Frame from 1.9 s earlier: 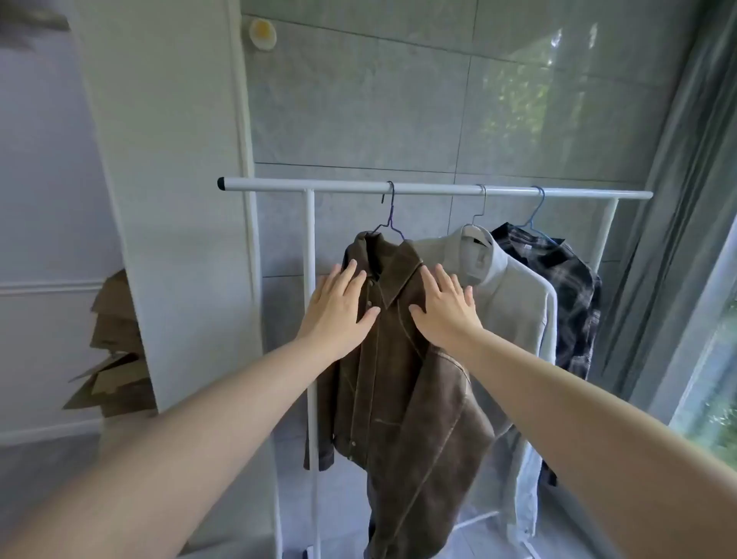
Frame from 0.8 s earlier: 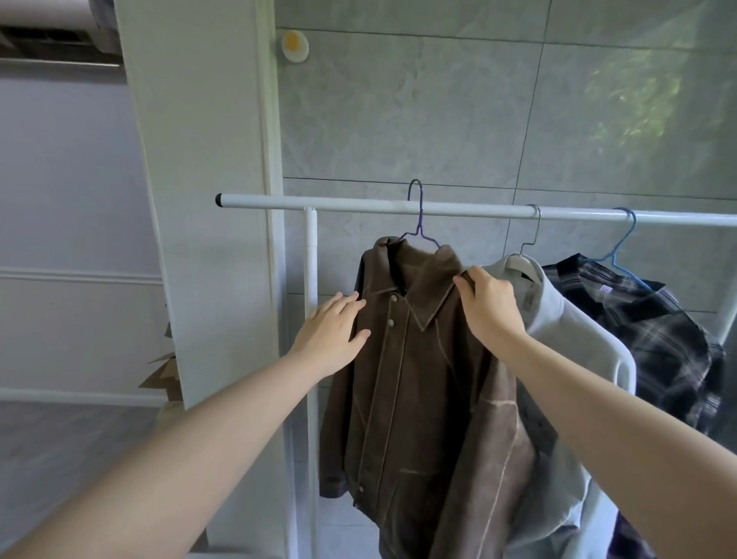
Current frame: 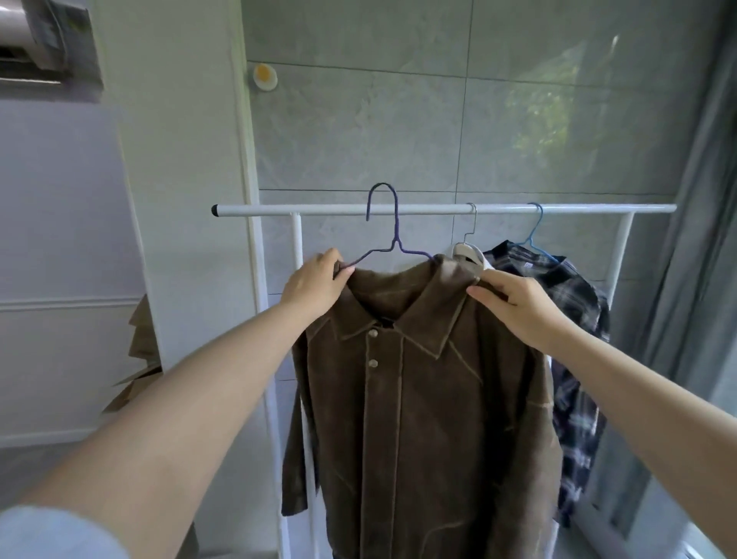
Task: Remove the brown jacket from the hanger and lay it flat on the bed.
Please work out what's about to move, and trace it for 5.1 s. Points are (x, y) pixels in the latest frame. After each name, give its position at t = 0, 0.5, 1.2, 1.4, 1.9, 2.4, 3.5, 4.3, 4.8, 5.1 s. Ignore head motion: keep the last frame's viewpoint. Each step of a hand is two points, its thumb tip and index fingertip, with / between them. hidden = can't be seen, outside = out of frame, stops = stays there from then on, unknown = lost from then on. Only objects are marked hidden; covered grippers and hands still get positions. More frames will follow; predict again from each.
brown leather jacket: (420, 409) (379, 532) (285, 554) (293, 543) outside outside outside outside outside outside
purple wire hanger: (396, 244) (410, 255) (330, 225) (330, 233) (323, 254) (355, 278) (365, 290) (320, 314) (322, 293) (342, 343)
left hand: (352, 266)/(341, 272) (318, 275)/(304, 282) (275, 395)/(267, 386) (258, 388)/(265, 398) (303, 415)/(300, 439) (250, 349)/(228, 311) (268, 302)/(234, 328) (220, 317)/(194, 347) (238, 310)/(220, 328) (265, 359)/(241, 372)
right hand: (470, 290)/(474, 298) (436, 293)/(455, 310) (361, 260)/(381, 295) (359, 266)/(378, 296) (355, 280)/(378, 320) (386, 305)/(413, 339) (396, 410)/(447, 334) (454, 384)/(429, 380) (447, 359)/(413, 372) (460, 342)/(425, 378)

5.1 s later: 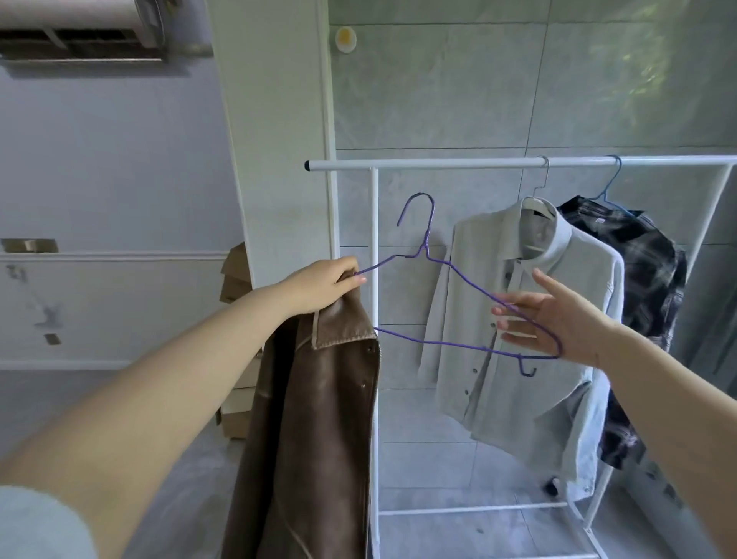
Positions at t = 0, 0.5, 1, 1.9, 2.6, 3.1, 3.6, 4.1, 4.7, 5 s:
brown leather jacket: (317, 426) (295, 427) (304, 423) (328, 363) (367, 353) (345, 374) (236, 440) outside outside outside
purple wire hanger: (426, 265) (389, 268) (429, 266) (436, 191) (439, 210) (437, 213) hidden hidden hidden hidden
left hand: (363, 277)/(345, 286) (313, 285)/(326, 289) (240, 279)/(262, 279) (308, 282)/(326, 273) (340, 279)/(360, 272) (314, 272)/(334, 264) (172, 305)/(179, 288) outside unknown
right hand: (527, 271)/(493, 301) (434, 277)/(437, 304) (473, 271)/(478, 297) (458, 212)/(450, 208) (448, 227)/(441, 208) (354, 298)/(335, 267) (246, 408)/(237, 403) outside outside outside

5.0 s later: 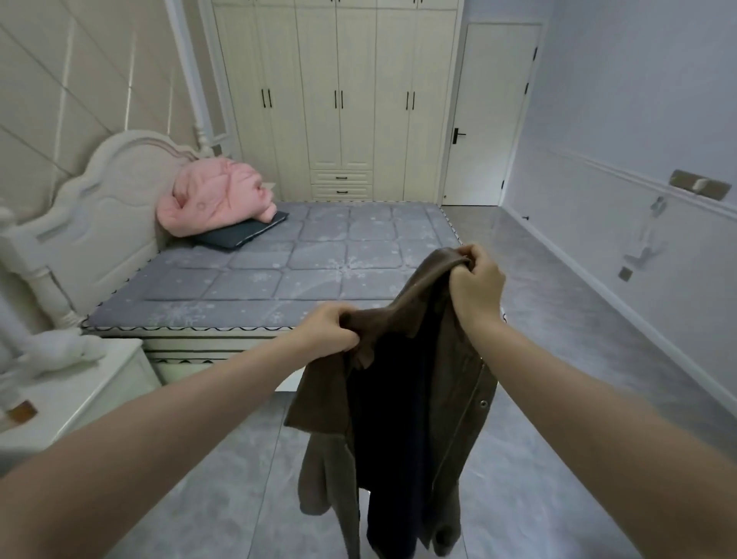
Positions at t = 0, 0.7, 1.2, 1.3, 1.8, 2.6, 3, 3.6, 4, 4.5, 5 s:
brown leather jacket: (403, 398) (390, 283) (363, 237) (357, 235) (357, 238) (357, 225) (346, 220) (358, 219) (361, 217) (360, 251) (358, 273)
left hand: (349, 341)/(365, 333) (377, 264)/(374, 255) (342, 206)/(341, 201) (336, 195)/(336, 190) (330, 187)/(333, 185) (329, 191)/(329, 186) (329, 184)/(326, 186) (345, 184)/(338, 186) (346, 182)/(339, 183) (342, 217)/(339, 213) (350, 277)/(346, 270)
right hand: (464, 275)/(449, 261) (400, 199)/(391, 192) (402, 177)/(395, 170) (403, 178)/(395, 171) (397, 190)/(392, 189) (381, 186)/(380, 185) (376, 182)/(378, 186) (383, 183)/(387, 186) (380, 182)/(383, 186) (377, 221)/(383, 216) (363, 277)/(370, 272)

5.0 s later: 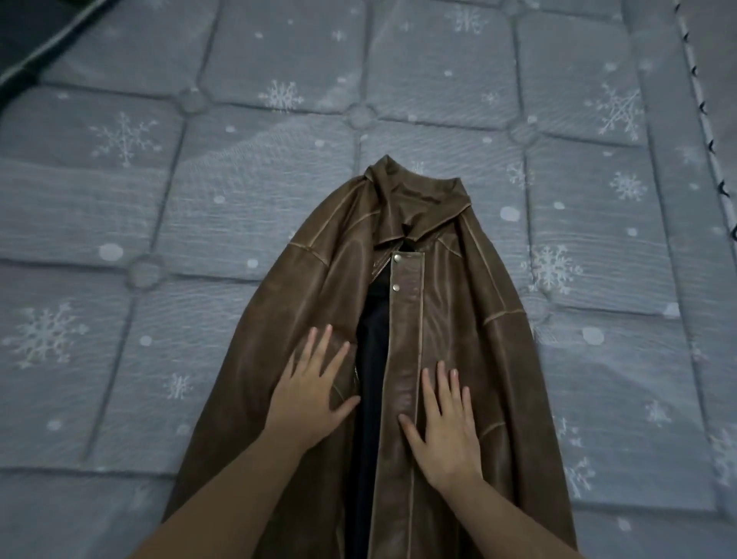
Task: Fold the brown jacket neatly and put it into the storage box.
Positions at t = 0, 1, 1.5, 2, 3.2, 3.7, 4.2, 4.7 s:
brown leather jacket: (386, 375) (371, 384) (353, 403) (345, 431) (279, 437) (299, 435) (291, 468) (280, 480)
left hand: (358, 396)/(347, 341) (314, 380)/(308, 382) (242, 440)/(187, 405) (172, 520)/(163, 520) (220, 503)/(224, 501) (190, 507)/(182, 490) outside/(146, 511) (90, 528)/(101, 529)
right hand: (405, 410)/(431, 367) (355, 352)/(355, 330) (324, 387)/(330, 361) (247, 483)/(251, 454) outside/(198, 557) (282, 499)/(306, 495) outside/(303, 522) outside/(142, 544)

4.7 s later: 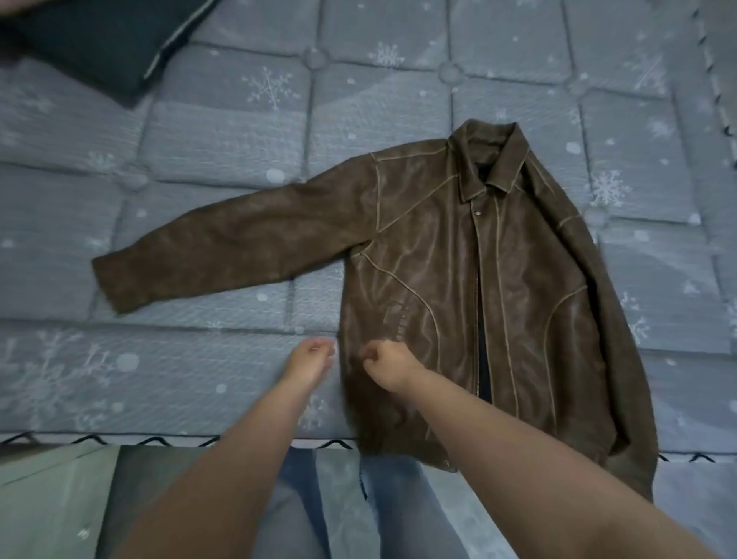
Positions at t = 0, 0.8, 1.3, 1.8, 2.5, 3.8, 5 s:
brown leather jacket: (466, 300) (356, 249) (300, 239) (401, 274) (466, 292) (473, 299) (444, 288)
left hand: (328, 344)/(336, 344) (126, 256)/(126, 272) (62, 182)/(51, 177) (240, 248)/(242, 235) (441, 299)/(437, 279) (541, 320)/(541, 317) (634, 278)/(615, 264)
right hand: (369, 361)/(361, 357) (174, 292)/(178, 271) (111, 206)/(146, 202) (240, 208)/(255, 218) (525, 279)/(514, 280) (592, 324)/(607, 312) (732, 235)/(722, 236)

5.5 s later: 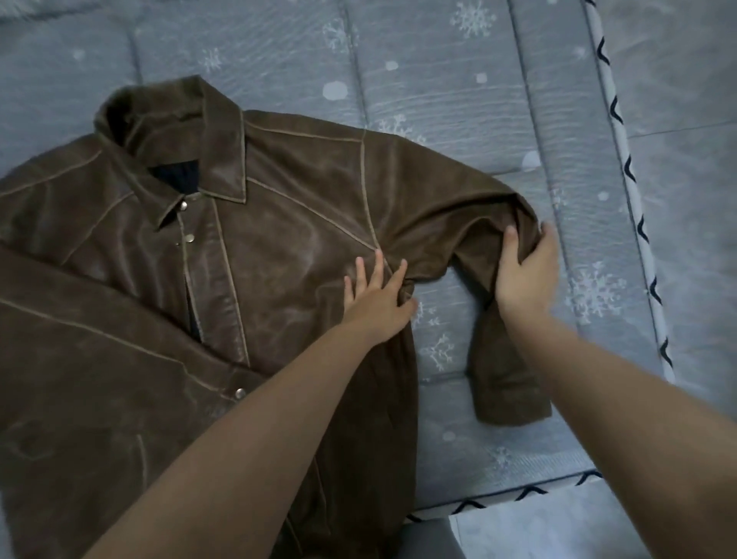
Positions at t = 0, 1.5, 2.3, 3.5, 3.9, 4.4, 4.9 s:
brown leather jacket: (219, 317) (306, 268) (316, 259) (205, 401) (172, 398) (154, 384) (178, 384)
left hand: (414, 299)/(404, 259) (518, 264)/(518, 240) (576, 289)/(557, 267) (159, 407)/(186, 383) (58, 450)/(81, 430) (121, 489)/(93, 490) (209, 519)/(190, 485)
right hand: (511, 231)/(543, 227) (587, 267)/(575, 273) (685, 225)/(679, 228) (264, 452)/(203, 411) (170, 482)/(108, 447) (225, 495)/(246, 471) (259, 510)/(268, 495)

